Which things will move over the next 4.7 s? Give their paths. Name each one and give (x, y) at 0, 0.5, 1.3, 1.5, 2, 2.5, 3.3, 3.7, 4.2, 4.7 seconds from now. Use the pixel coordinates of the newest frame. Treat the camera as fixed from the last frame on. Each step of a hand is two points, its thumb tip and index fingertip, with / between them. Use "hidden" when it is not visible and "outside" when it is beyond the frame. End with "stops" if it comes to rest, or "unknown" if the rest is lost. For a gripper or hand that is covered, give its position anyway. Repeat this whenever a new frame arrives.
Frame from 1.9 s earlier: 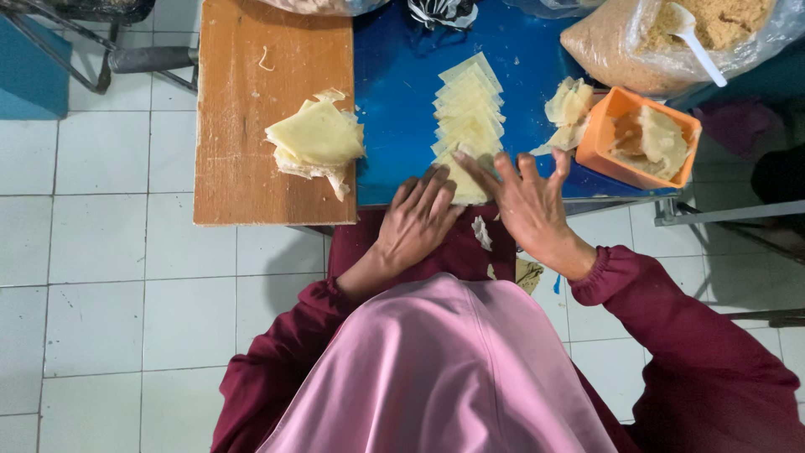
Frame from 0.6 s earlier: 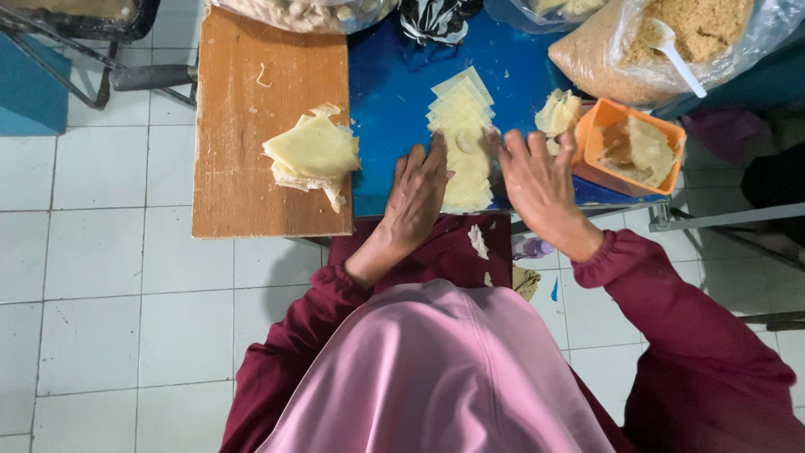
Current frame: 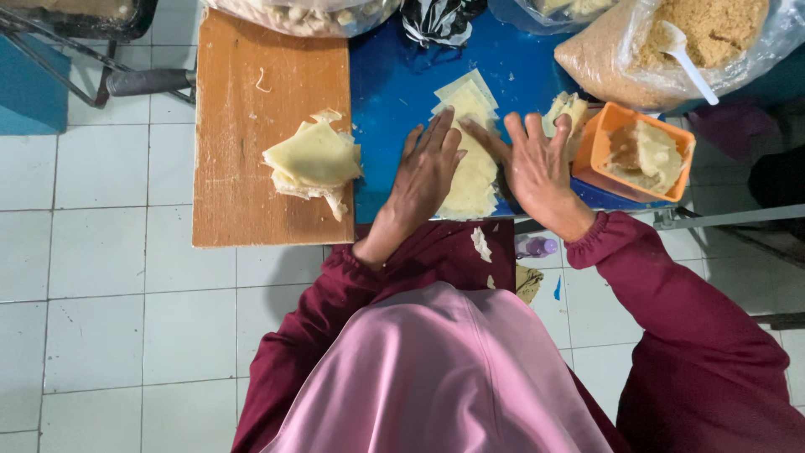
white plastic spoon: (687, 62) (687, 62) (687, 62) (687, 62) (687, 62) (687, 62) (680, 54) (681, 61) (710, 40) (678, 60)
left hand: (463, 152)/(458, 133) (469, 156)/(456, 140) (464, 152)/(453, 134) (463, 152)/(451, 132) (463, 150)/(453, 132) (466, 150)/(453, 135) (451, 149)/(443, 137) (447, 154)/(437, 146) (440, 155)/(437, 148) (446, 180)/(431, 161)
right hand: (515, 144)/(463, 120) (519, 107)/(462, 81) (570, 202)/(611, 156) (562, 208)/(601, 169) (499, 105)/(473, 63) (505, 80)/(486, 83) (689, 95)/(693, 84) (697, 83)/(704, 78) (730, 61)/(726, 48) (692, 90)/(693, 78)

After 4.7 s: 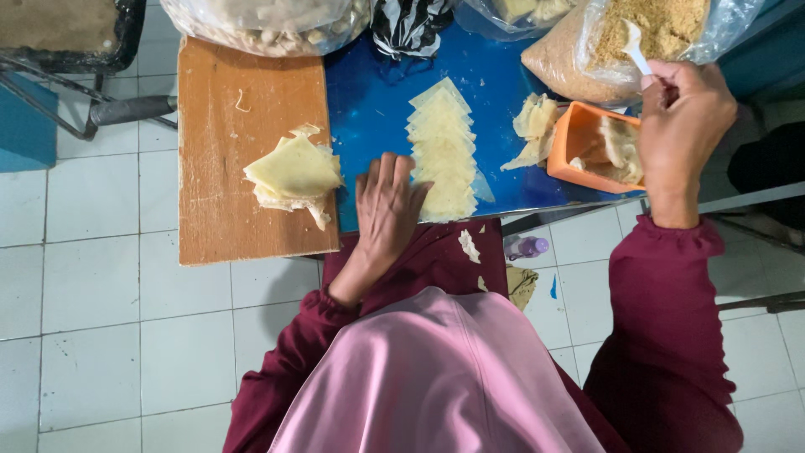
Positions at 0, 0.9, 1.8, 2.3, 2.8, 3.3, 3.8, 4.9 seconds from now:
white plastic spoon: (639, 57) (472, 203) (674, 40) (632, 53) stops
left hand: (429, 185)/(412, 167) (423, 205)/(408, 198) (440, 222)/(432, 191) (439, 212)/(435, 192) (441, 225)/(436, 194) (438, 228)/(437, 197) (434, 204)/(432, 199) (434, 193)/(432, 193)
right hand: (655, 84)/(654, 72) (495, 214)/(492, 205) (702, 77)/(685, 59) (490, 219)/(492, 207) (472, 216)/(478, 198) (458, 224)/(454, 199) (457, 201)/(465, 195) (440, 204)/(448, 195)

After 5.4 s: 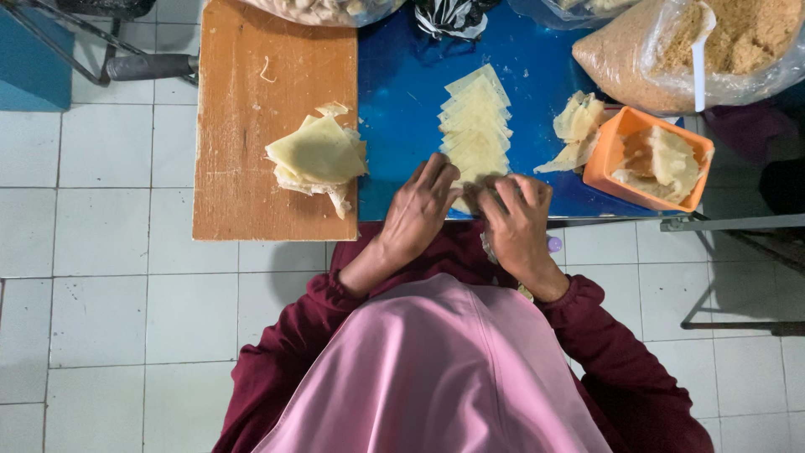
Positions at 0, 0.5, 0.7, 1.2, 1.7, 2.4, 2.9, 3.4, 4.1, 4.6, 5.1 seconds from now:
white plastic spoon: (699, 57) (699, 57) (699, 57) (699, 57) (699, 57) (690, 65) (665, 98) (496, 199) (774, 56) (741, 50) (741, 50)
thin yellow pastry wrapper: (464, 198) (464, 190) (466, 188) (464, 161) hidden hidden hidden hidden hidden hidden hidden
left hand: (458, 192)/(454, 179) (445, 217)/(457, 195) (442, 218)/(457, 194) (447, 216)/(459, 193) (450, 219)/(460, 196) (446, 194)/(438, 184) (441, 187)/(438, 184) (445, 185)/(441, 185) (454, 207)/(460, 184) (457, 206)/(462, 187) (461, 214)/(465, 186)
right hand: (478, 200)/(476, 188) (491, 201)/(472, 168) (493, 204)/(475, 177) (476, 166)/(466, 126) outside (713, 94)/(712, 82) (677, 137)/(680, 114) (524, 217)/(519, 204) (774, 123)/(759, 103) (507, 208)/(510, 193) (498, 203)/(505, 190)

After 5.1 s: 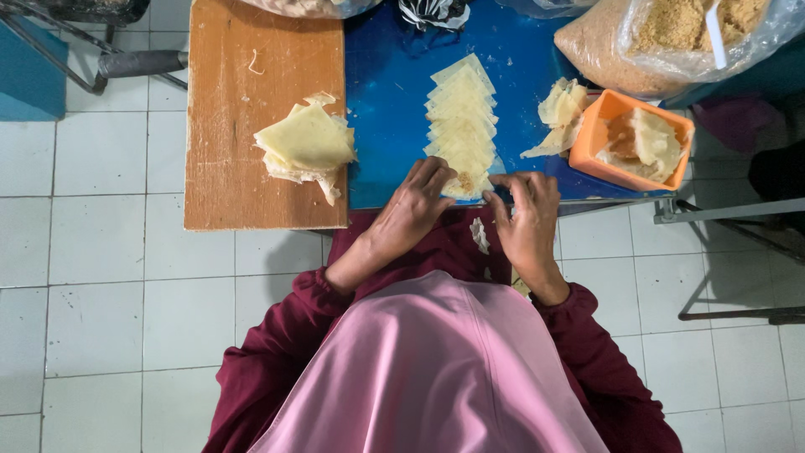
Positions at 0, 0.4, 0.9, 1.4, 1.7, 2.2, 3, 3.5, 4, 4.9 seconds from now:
white plastic spoon: (714, 30) (714, 30) (714, 30) (714, 30) (714, 30) (714, 30) (714, 30) (714, 30) (707, 28) (682, 49)
thin yellow pastry wrapper: (464, 184) (461, 185) (462, 184) (458, 183) (459, 176) (461, 175) (464, 147) (426, 130) (384, 110) (409, 73)
left hand: (452, 203)/(455, 175) (457, 206)/(456, 173) (456, 189)/(452, 180) (450, 185)/(452, 179) (456, 175)/(453, 173) (455, 175)/(454, 167) (456, 207)/(464, 178) (455, 207)/(467, 177) (405, 171)/(435, 131) (362, 93)/(382, 74)
right hand: (488, 192)/(495, 178) (477, 199)/(478, 178) (474, 176)/(479, 173) (463, 188)/(466, 178) (461, 182)/(468, 176) (462, 181)/(467, 171) (488, 155)/(469, 116) outside (722, 70)/(725, 62) (708, 82)/(702, 64)

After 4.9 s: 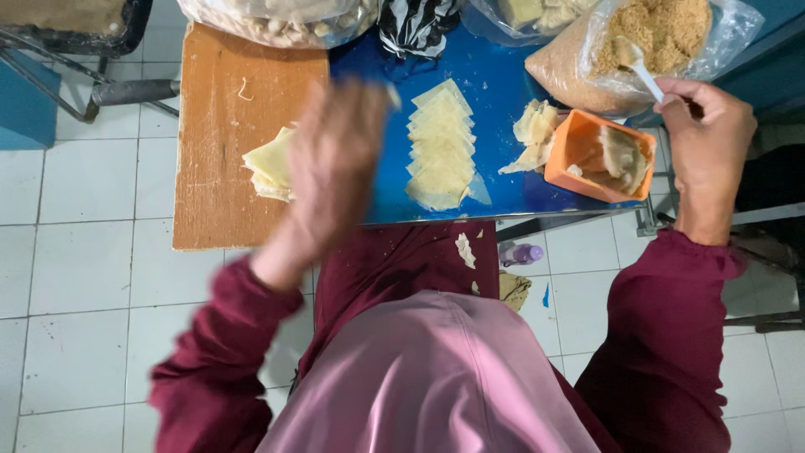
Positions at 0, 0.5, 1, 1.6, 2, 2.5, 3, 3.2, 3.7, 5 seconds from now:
white plastic spoon: (642, 72) (525, 138) (466, 195) (698, 40) (662, 56) stops
left hand: (347, 116)/(365, 98) (419, 176)/(407, 152) (421, 195)/(411, 183) (419, 203)/(427, 190) (425, 191)/(424, 187) (438, 189)/(435, 177) (452, 208)/(458, 184) (452, 214)/(454, 178) (444, 201)/(440, 191) (441, 189)/(437, 180)
right hand: (668, 101)/(661, 86) (558, 170)/(550, 150) (503, 219)/(485, 200) (722, 72)/(714, 53) (478, 197)/(473, 186) (474, 194)/(473, 185) (472, 196)/(470, 185) (463, 204)/(462, 186) (460, 184)/(460, 180) (449, 185)/(452, 177)

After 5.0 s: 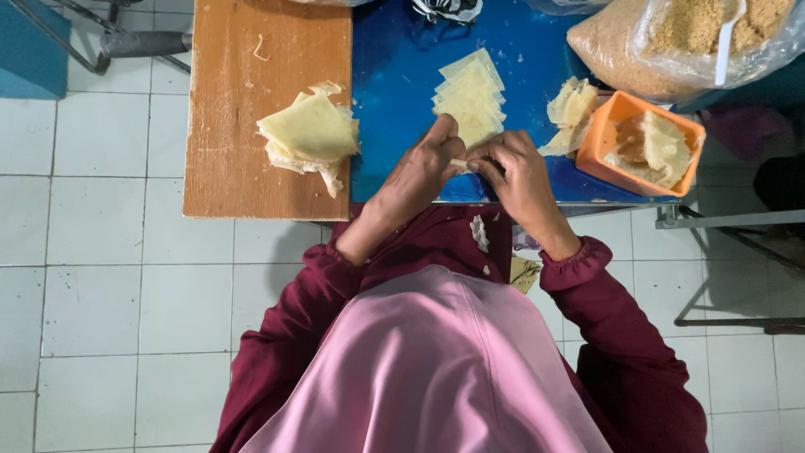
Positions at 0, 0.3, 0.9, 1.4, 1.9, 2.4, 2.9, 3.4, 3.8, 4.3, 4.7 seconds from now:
white plastic spoon: (726, 34) (726, 34) (726, 34) (726, 34) (723, 35) (717, 49) (710, 56) (709, 52) (521, 134) (487, 157) (680, 85)
thin yellow pastry wrapper: (462, 164) (465, 162) (461, 133) hidden hidden hidden hidden hidden hidden hidden hidden
left hand: (461, 169)/(457, 159) (460, 163)/(459, 153) (452, 177)/(458, 153) (450, 186)/(461, 160) (442, 169)/(444, 156) (438, 162)/(430, 155) (437, 158)/(433, 155) (440, 155)/(439, 154) (438, 157)/(439, 145) (443, 154)/(445, 134) (456, 175)/(455, 144)
right hand: (470, 164)/(474, 157) (471, 167)/(474, 157) (484, 139)/(470, 108) (528, 2)/(536, 6) (712, 70)/(738, 59) (743, 78)/(741, 75) (729, 90)/(726, 78) (733, 83)/(732, 69) (558, 157)/(551, 142) (530, 169)/(522, 163) (704, 135)/(695, 117)

